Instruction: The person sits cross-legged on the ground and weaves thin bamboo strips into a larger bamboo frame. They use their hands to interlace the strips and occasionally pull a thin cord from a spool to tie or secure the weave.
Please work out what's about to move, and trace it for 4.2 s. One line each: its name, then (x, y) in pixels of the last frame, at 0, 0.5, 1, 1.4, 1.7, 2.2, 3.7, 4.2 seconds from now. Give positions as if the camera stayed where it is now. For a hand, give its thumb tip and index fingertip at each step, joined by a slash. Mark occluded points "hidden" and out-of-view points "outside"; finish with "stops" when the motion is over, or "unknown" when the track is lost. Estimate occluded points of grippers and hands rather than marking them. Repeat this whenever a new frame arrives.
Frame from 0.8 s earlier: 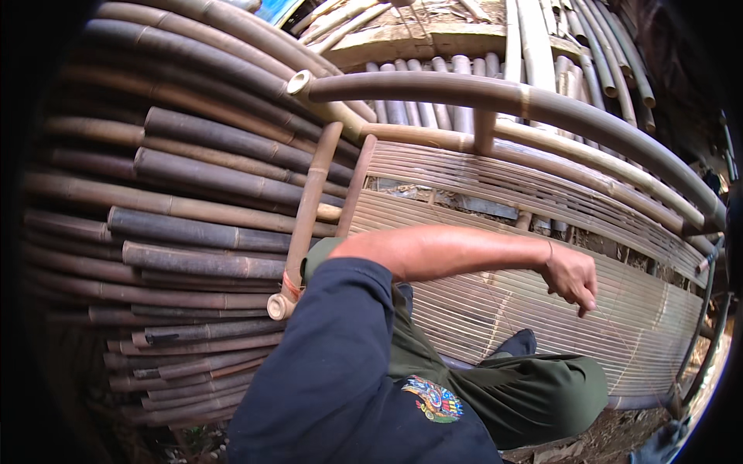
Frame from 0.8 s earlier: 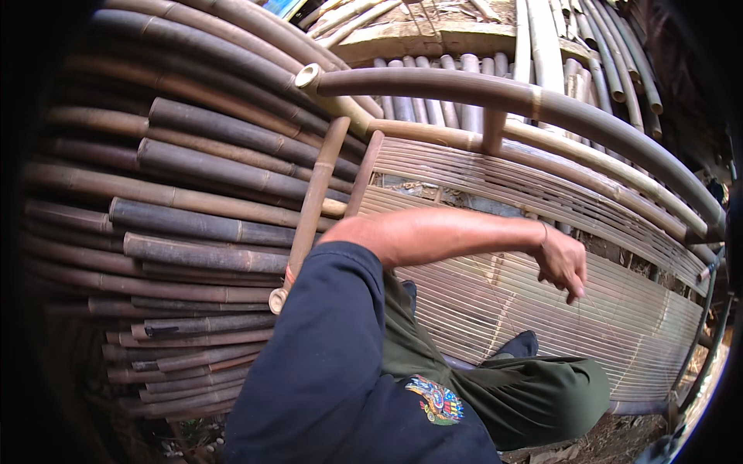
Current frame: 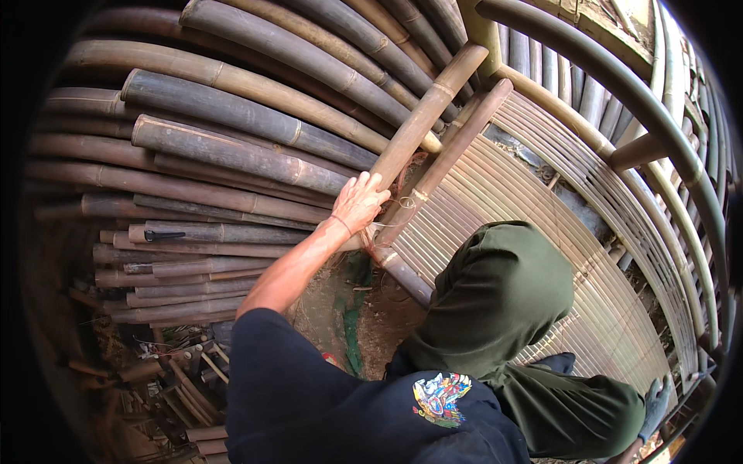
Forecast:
thin reddish cord: (511, 200) (600, 253) (687, 276) (682, 324) (671, 371) (653, 380) (644, 397) (644, 425)
left hand: (377, 208)/(381, 198) (498, 85)/(499, 88) unknown
right hand: (656, 385)/(665, 377) (666, 329)/(718, 200) unknown

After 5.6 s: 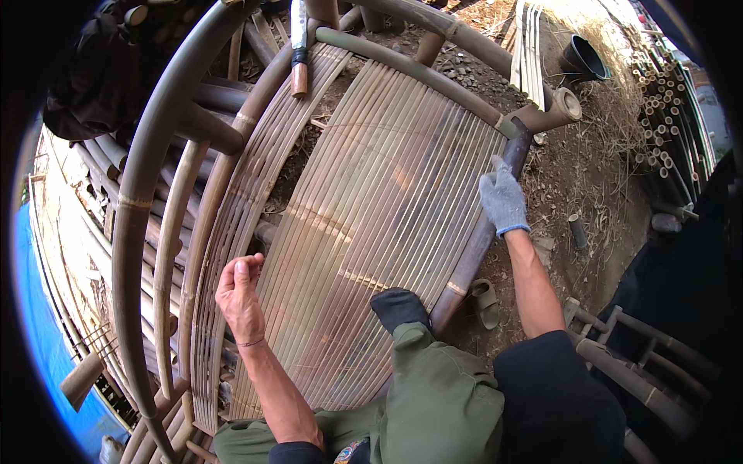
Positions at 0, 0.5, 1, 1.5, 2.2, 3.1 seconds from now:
thin reddish cord: (366, 130) (384, 131) (375, 254) (361, 267) (412, 283) (370, 275)
left hand: (243, 259)/(251, 253) (284, 263)/(293, 265) (329, 271)/(336, 275) (375, 277)/(372, 288) (401, 301)/(406, 288) (367, 292)/(361, 282)
right hand: (480, 176)/(492, 161) (489, 119)/(492, 125) (459, 241)/(421, 227) (384, 284)/(368, 264) (418, 309)/(422, 302) (384, 277)/(382, 265)

